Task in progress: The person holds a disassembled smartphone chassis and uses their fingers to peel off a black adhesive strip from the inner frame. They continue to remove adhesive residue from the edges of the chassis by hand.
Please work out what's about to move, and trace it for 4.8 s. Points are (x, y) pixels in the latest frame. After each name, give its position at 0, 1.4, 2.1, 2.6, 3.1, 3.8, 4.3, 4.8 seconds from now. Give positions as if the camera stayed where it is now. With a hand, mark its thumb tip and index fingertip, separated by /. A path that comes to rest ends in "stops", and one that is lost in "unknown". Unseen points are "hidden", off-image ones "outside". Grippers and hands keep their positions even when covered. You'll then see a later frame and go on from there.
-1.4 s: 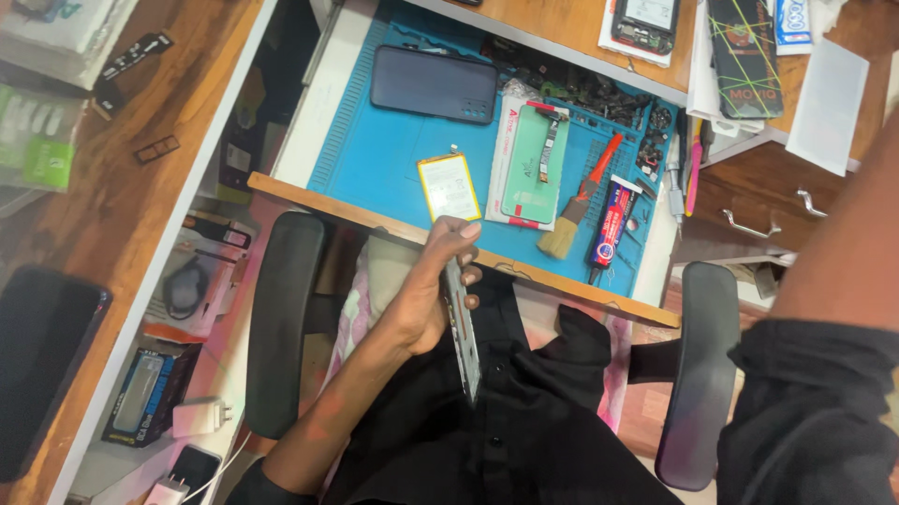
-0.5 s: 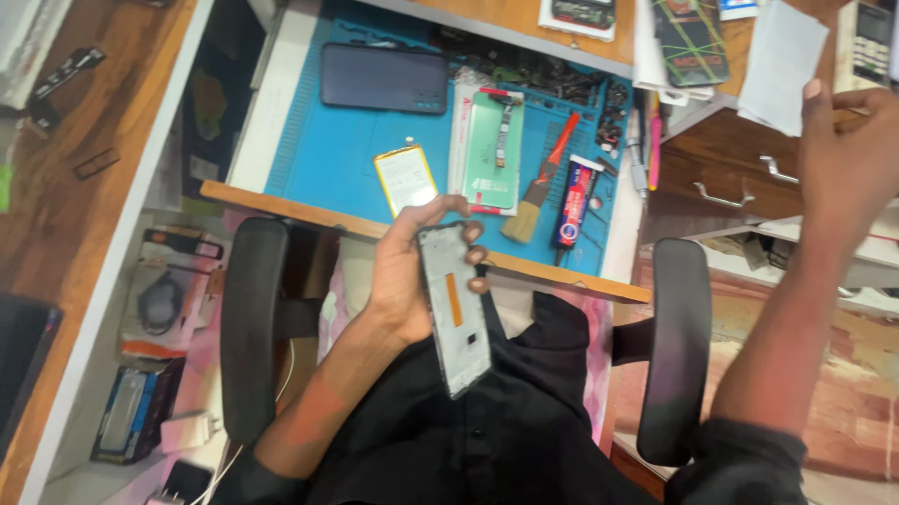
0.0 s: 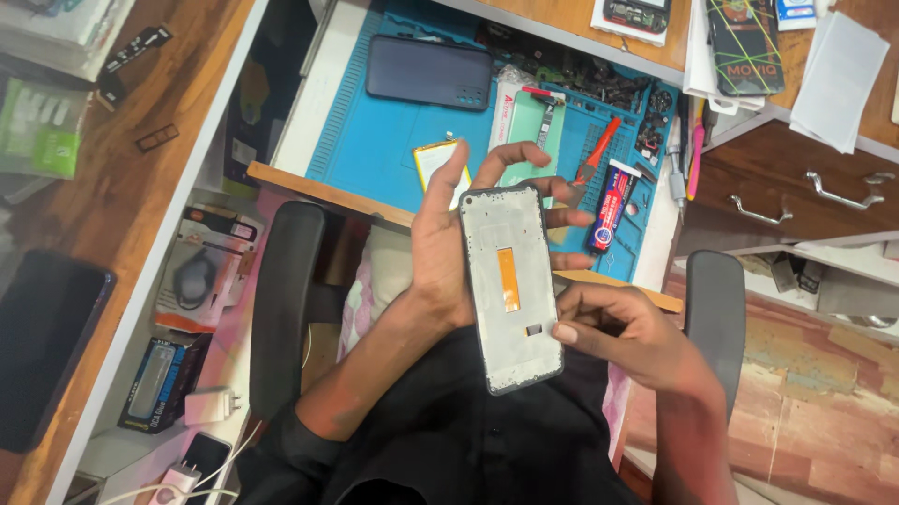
grey smartphone chassis: (510, 288) (499, 292) (496, 286) (497, 291) (497, 297) (547, 321) (550, 312) (542, 313)
left hand: (454, 147)/(542, 161) (448, 201)/(533, 167) (461, 203)/(537, 189) (467, 205)/(541, 179) (474, 208)/(550, 181) (515, 236)/(572, 217) (538, 228)/(604, 222) (529, 227)/(597, 207)
right hand: (558, 333)/(558, 335) (662, 223)/(609, 157) (561, 212)/(543, 187) (522, 217)/(537, 181) (510, 226)/(532, 200) (564, 248)/(584, 223) (591, 237)/(603, 214) (568, 237)/(587, 216)

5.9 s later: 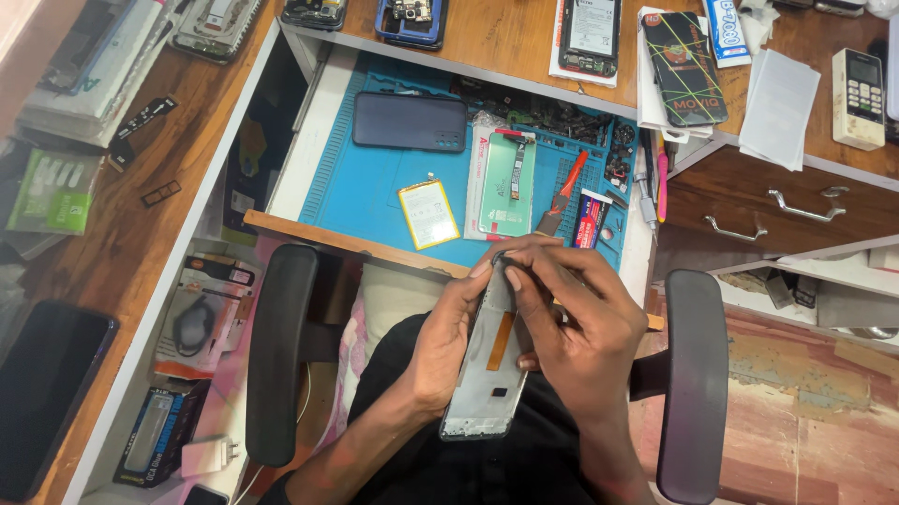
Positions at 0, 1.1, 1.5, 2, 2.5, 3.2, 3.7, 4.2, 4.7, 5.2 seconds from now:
grey smartphone chassis: (490, 348) (484, 350) (480, 352) (485, 346) (484, 340) (482, 332) (485, 327) (484, 319) (489, 317) (494, 314)
left hand: (477, 264)/(538, 242) (465, 260)/(530, 271) (465, 258)/(535, 255) (466, 260)/(532, 247) (473, 272)/(529, 247) (479, 286)/(530, 251) (480, 284)/(528, 250) (470, 277)/(521, 244) (479, 284)/(524, 250) (481, 283)/(524, 253)
right hand: (516, 275)/(523, 249) (502, 281)/(510, 254) (501, 282)/(507, 257) (509, 294)/(511, 268) (492, 306)/(497, 287) (501, 312)/(506, 297) (510, 313)/(508, 294) (507, 306)/(502, 297) (510, 306)/(504, 290) (510, 308)/(509, 296)

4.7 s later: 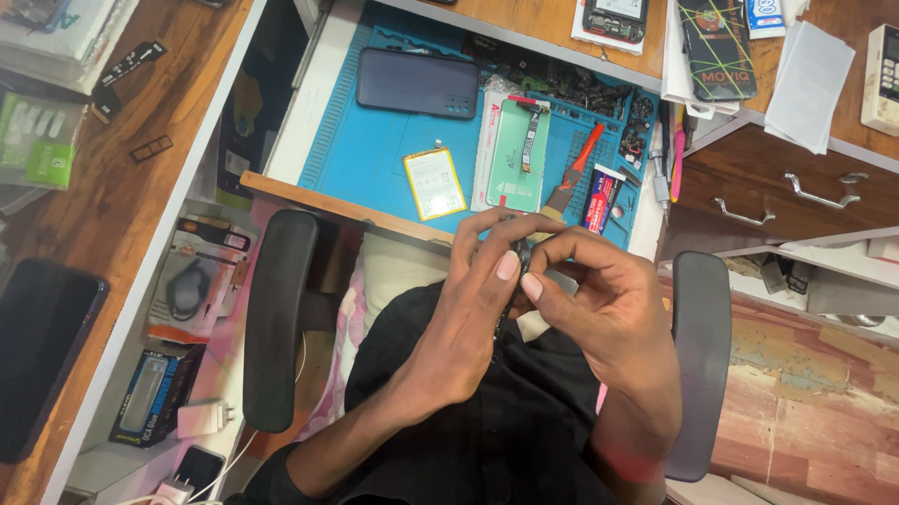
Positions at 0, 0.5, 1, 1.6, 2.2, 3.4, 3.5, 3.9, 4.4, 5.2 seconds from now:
grey smartphone chassis: (508, 295) (514, 291) (521, 278) (502, 260) (507, 260) (492, 326) (492, 326) (488, 323) (490, 319) (511, 279)
left hand: (504, 259)/(549, 225) (505, 259)/(549, 229) (510, 260)/(548, 226) (526, 274)/(564, 218) (532, 284)/(569, 233) (457, 221)/(559, 221) (448, 220)/(554, 220) (464, 234)/(549, 215) (463, 240)/(550, 224) (508, 271)/(544, 211)
right hand: (530, 284)/(523, 267) (531, 286)/(529, 273) (535, 285)/(532, 277) (553, 293)/(549, 281) (559, 299)/(549, 290) (564, 298)/(561, 290) (582, 292)/(578, 284) (691, 294)/(669, 292) (533, 306)/(532, 288) (535, 310)/(537, 297)

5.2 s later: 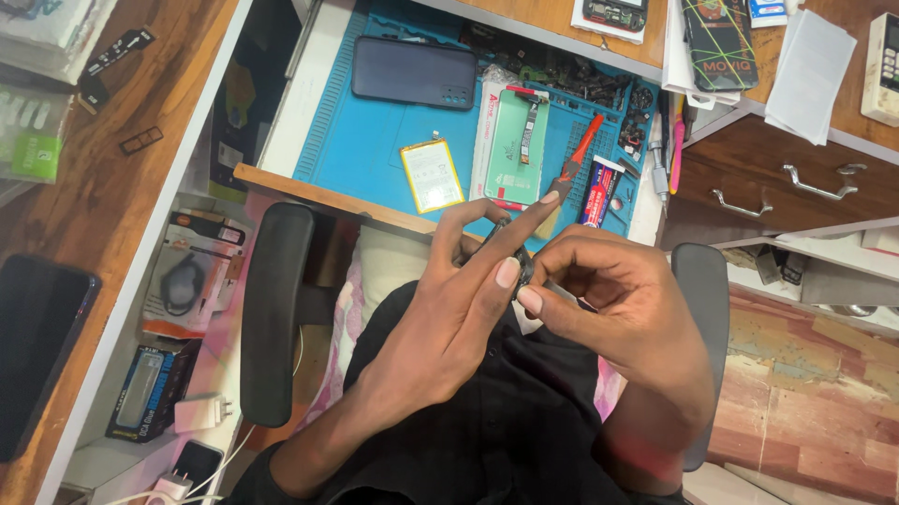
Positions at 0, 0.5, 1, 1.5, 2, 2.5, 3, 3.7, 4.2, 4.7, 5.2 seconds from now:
grey smartphone chassis: (508, 274) (507, 269) (507, 269) (483, 277) (498, 274) (493, 268) (477, 259) (474, 325) (488, 281) (486, 268) (489, 270)
left hand: (505, 266)/(542, 204) (516, 278)/(548, 219) (496, 265)/(524, 207) (473, 282)/(500, 232) (490, 273)/(512, 216) (493, 269)/(513, 209) (495, 269)/(519, 214) (465, 235)/(532, 206) (472, 256)/(523, 205) (464, 262)/(511, 202) (470, 268)/(509, 206)
right hand: (532, 305)/(534, 292) (529, 309)/(531, 296) (527, 297)/(524, 282) (502, 309)/(501, 297) (520, 305)/(517, 288) (523, 297)/(518, 281) (520, 297)/(517, 288) (491, 282)/(493, 261) (492, 291)/(497, 279) (496, 296)/(501, 275) (500, 296)/(503, 284)

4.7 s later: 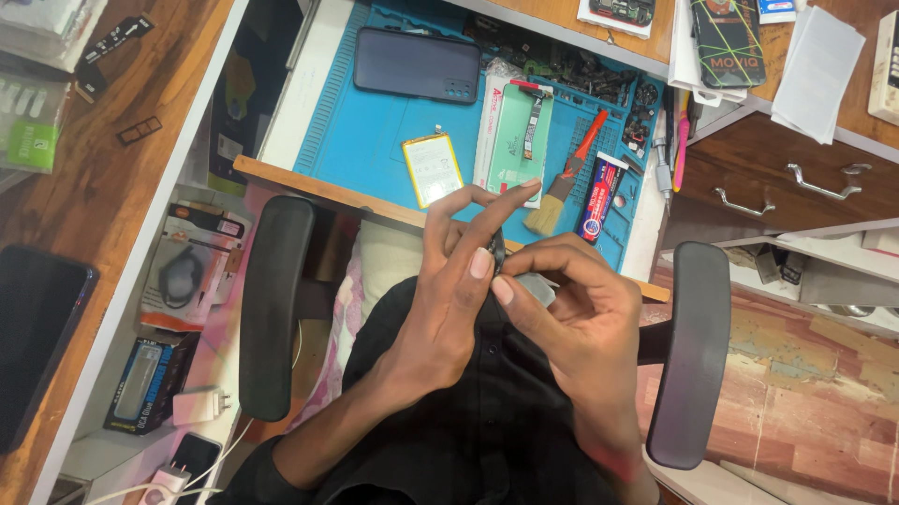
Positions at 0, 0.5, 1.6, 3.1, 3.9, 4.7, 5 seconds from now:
grey smartphone chassis: (494, 260) (497, 262) (500, 258) (478, 284) (484, 320) (470, 330) (469, 333)
black adhesive strip: hidden hidden hidden (534, 260) (539, 269) (520, 275) (515, 278)
left hand: (473, 253)/(521, 193) (478, 259)/(519, 196) (488, 263)/(536, 202) (515, 279)/(528, 255) (496, 260)/(504, 265) (509, 269)/(509, 275) (508, 271)/(506, 276)
right hand: (504, 288)/(508, 268) (507, 289)/(510, 276) (515, 297)/(518, 280) (542, 268)/(523, 264) (553, 269)/(563, 255) (543, 268)/(540, 261) (543, 268)/(535, 259)

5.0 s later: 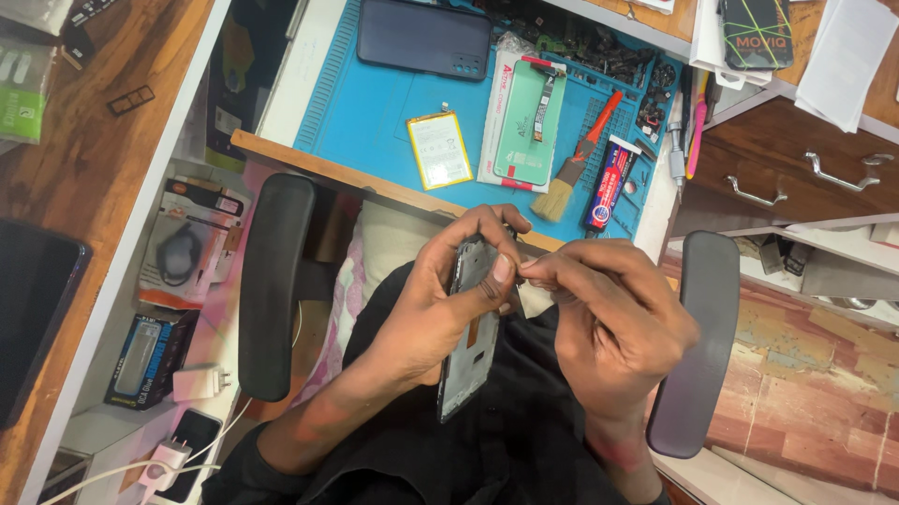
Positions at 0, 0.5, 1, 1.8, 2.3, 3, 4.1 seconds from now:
grey smartphone chassis: (472, 325) (473, 324) (461, 271) (455, 260) (469, 304) (478, 297) (490, 276)
black adhesive strip: (521, 269) (554, 267) (519, 266) (585, 253) (545, 272) hidden hidden
left hand: (514, 262)/(511, 267) (505, 259)/(503, 262) (508, 263)/(506, 260) (501, 258)/(498, 258) (503, 254)/(506, 254) (441, 258)/(524, 216) (477, 272)/(528, 227)
right hand: (550, 260)/(543, 250) (564, 274)/(575, 260) (523, 275)/(538, 255) (599, 275)/(600, 257) (536, 296)/(562, 264) (537, 274)/(528, 261) (513, 285)/(522, 272)

